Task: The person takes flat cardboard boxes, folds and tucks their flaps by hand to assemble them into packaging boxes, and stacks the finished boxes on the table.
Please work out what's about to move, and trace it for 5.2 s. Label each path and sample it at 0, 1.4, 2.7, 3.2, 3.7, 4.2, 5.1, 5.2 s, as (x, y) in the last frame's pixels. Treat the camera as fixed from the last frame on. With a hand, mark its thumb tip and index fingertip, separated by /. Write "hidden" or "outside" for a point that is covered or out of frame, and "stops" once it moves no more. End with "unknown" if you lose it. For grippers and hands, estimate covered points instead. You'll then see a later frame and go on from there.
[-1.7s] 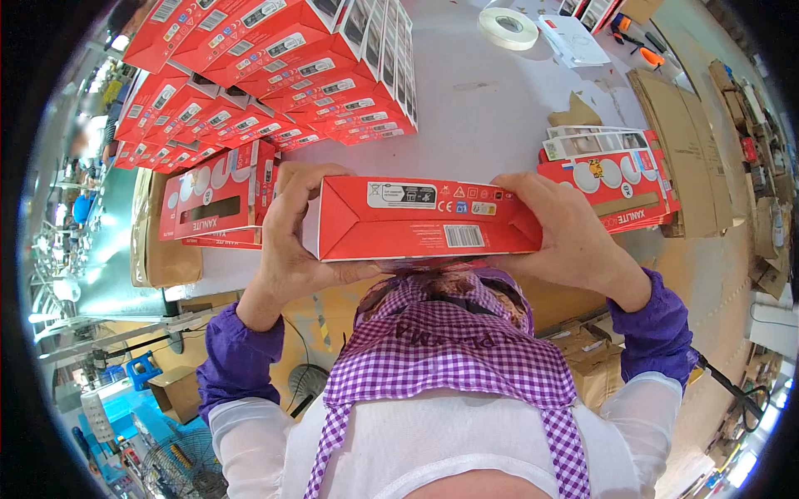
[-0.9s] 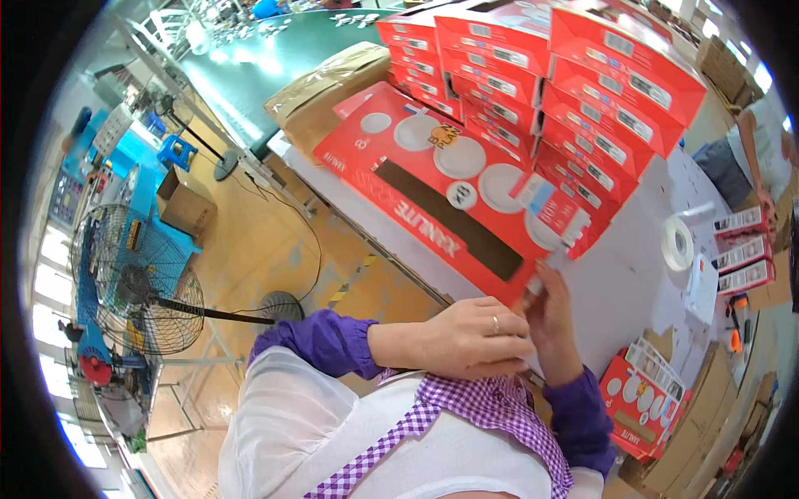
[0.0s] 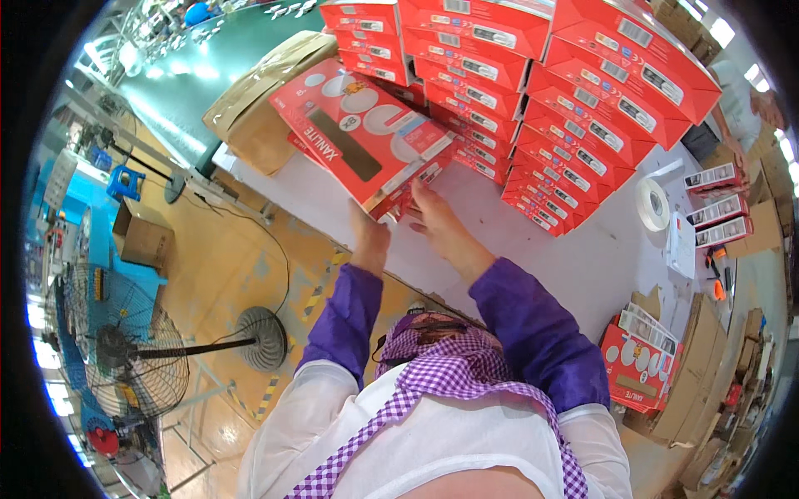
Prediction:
red Xanlite packaging box: (362, 133) (370, 120) stops
red Xanlite packaging box: (639, 359) (602, 346) (548, 308) (536, 310) (620, 306) (590, 307) (586, 301) (586, 298)
left hand: (351, 191)/(367, 185) (618, 305)/(629, 284) (532, 301)/(553, 291) (534, 333)/(575, 312) (602, 309)/(626, 251) (584, 250)/(586, 222) (585, 228)/(593, 225) (582, 223)/(595, 216)
right hand: (414, 183)/(406, 189) (582, 379)/(585, 369) (609, 335)/(605, 329) (592, 338)/(578, 346) (674, 340)/(676, 326) (662, 303)/(661, 286) (654, 294)/(659, 275) (644, 298)/(654, 272)

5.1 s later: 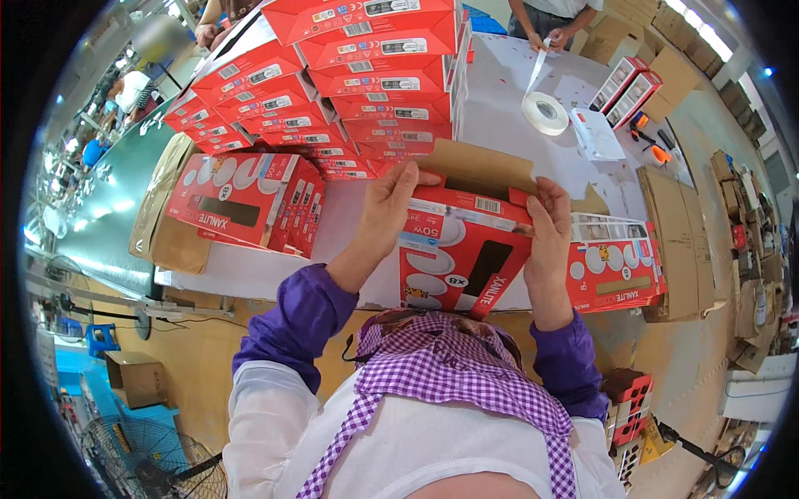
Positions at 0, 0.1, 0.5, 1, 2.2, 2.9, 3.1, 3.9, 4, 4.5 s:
red Xanlite packaging box: (464, 243) (461, 241) (451, 256) (444, 256) (485, 274) (487, 276) (479, 268) (234, 191) stops
left hand: (420, 181)/(430, 174) (410, 179)/(422, 165) (407, 198)/(419, 195) (429, 226)/(415, 214) (448, 284)/(456, 235) (473, 290)/(474, 231) (479, 292)/(472, 236) (389, 318)/(384, 305) (382, 303)/(377, 288) (459, 302)/(456, 295)
right hand: (537, 195)/(535, 174) (529, 205)/(528, 175) (503, 212)/(496, 204) (483, 230)/(496, 222) (523, 264)/(527, 251) (519, 301)/(516, 239) (532, 266)/(530, 210) (310, 194)/(312, 196) (355, 207)/(358, 194) (586, 259)/(605, 255)

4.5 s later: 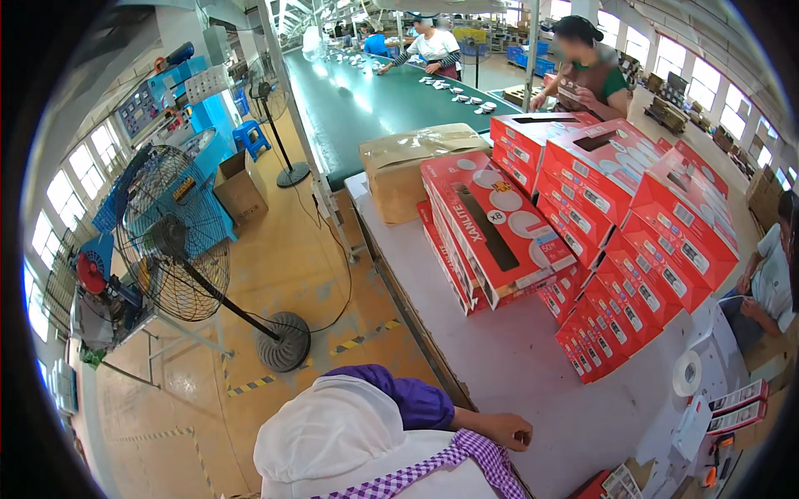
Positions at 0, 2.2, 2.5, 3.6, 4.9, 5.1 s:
red Xanlite packaging box: hidden (550, 443) (541, 418) (581, 421) (552, 398) (549, 398)
left hand: (523, 449)/(525, 444) (543, 439)/(556, 432) (545, 434)/(571, 429) (588, 437)/(628, 390) (609, 306)/(606, 326) (610, 317)/(603, 325)
right hand: outside (583, 481)/(589, 474) (572, 477)/(572, 468) (631, 474)/(634, 462) (656, 382)/(651, 374) (656, 386)/(652, 379)

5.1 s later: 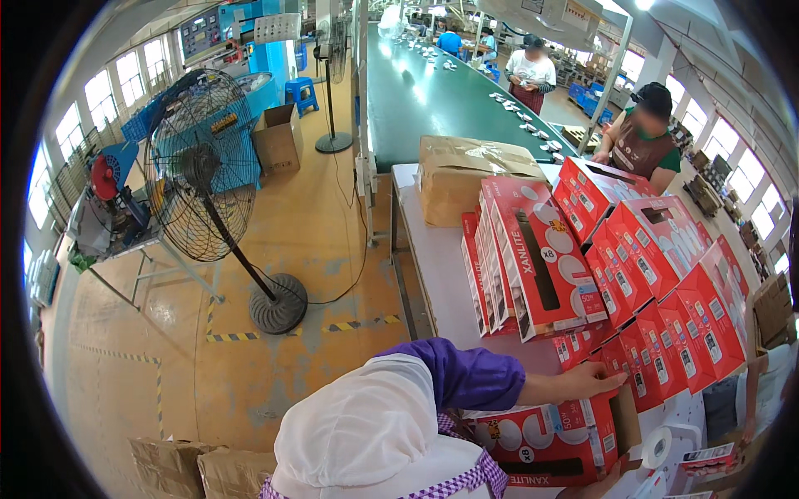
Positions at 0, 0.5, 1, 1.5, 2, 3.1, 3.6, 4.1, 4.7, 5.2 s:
red Xanlite packaging box: (543, 437) (546, 436) (547, 439) (550, 447) (551, 453) (559, 462) (560, 464) (598, 466) (563, 259) (552, 238)
left hand: (623, 377)/(610, 382) (620, 366)/(609, 375) (600, 395)/(606, 380) (597, 409)/(609, 398) (599, 421)/(603, 422) (566, 441)/(565, 427) (540, 449)/(579, 430) (558, 482)/(593, 459) (532, 459)/(540, 451) (544, 395)/(555, 377)
right hand: (638, 449)/(634, 441) (637, 453)/(635, 447) (630, 455)/(629, 451) (619, 468)/(630, 455) (614, 477)/(615, 469) (574, 481)/(582, 479) (584, 481)/(582, 479) (586, 496)/(621, 466) (611, 347)/(604, 334) (593, 448)/(605, 444)

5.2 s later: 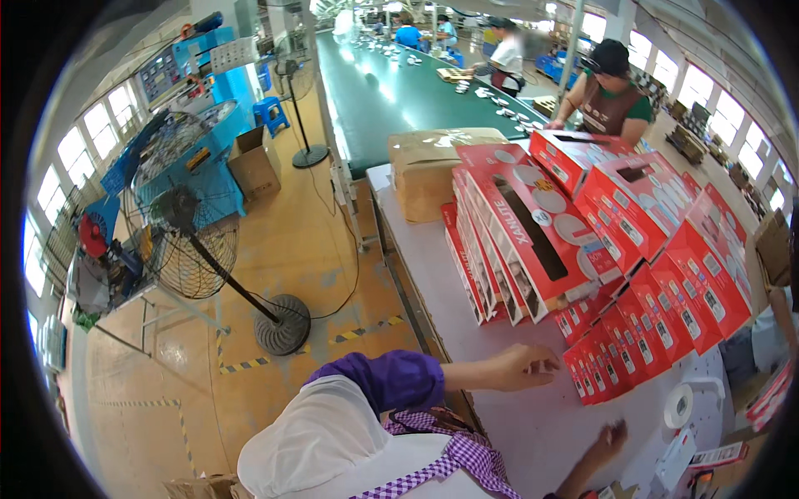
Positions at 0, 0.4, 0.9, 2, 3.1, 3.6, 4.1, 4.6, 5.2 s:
red Xanlite packaging box: outside outside outside (650, 492) (599, 475) (681, 495) (677, 462) (677, 462) (659, 461)
left hand: (549, 376)/(558, 358) (567, 337)/(566, 310) (549, 444)/(554, 440) (571, 429)/(580, 421) (542, 465)/(584, 454) (589, 434)/(612, 407) (609, 408)/(612, 400) (618, 397)/(625, 375) (616, 401)/(624, 409)
right hand: (610, 423)/(622, 417) (621, 448)/(630, 452) outside outside/(619, 495) (587, 480)/(579, 481) (640, 490)/(644, 472) (636, 479)/(635, 468) (634, 476)/(646, 472) (629, 473)/(642, 459)

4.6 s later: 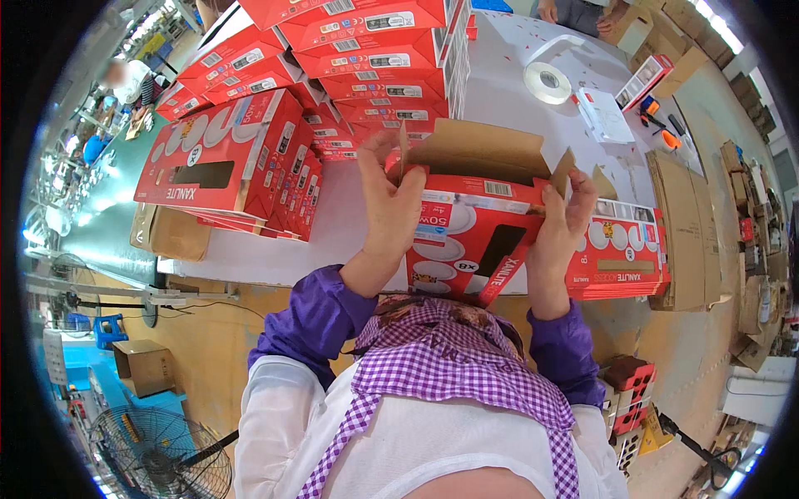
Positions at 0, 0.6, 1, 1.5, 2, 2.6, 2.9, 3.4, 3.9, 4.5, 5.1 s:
red Xanlite packaging box: (472, 225) (473, 236) (473, 241) (481, 245) (495, 240) (498, 228) (475, 236) (236, 216) (179, 154) (224, 124) (224, 124)
red Xanlite packaging box: (618, 249) (618, 249) (618, 249) (618, 249) (618, 249) (618, 249) (618, 249) (618, 249) (618, 249) (615, 250) (600, 250)
left hand: (420, 159)/(402, 135) (424, 163)/(444, 158) (461, 202)/(440, 170) (470, 236)/(452, 209) (479, 219)/(471, 191) (464, 248)/(464, 193) (482, 248)/(481, 188) (476, 363)/(471, 340) (262, 232)/(212, 215) (357, 213)/(340, 182) (545, 221)/(553, 189)
right hand: (559, 184)/(569, 164) (549, 188)/(541, 165) (519, 210)/(524, 197) (514, 232)/(533, 216) (538, 216)/(543, 212) (538, 204)/(534, 205) (529, 246)/(519, 185) (391, 138)/(390, 124) (310, 178)/(307, 168) (612, 275)/(631, 295) (562, 279)/(559, 278)

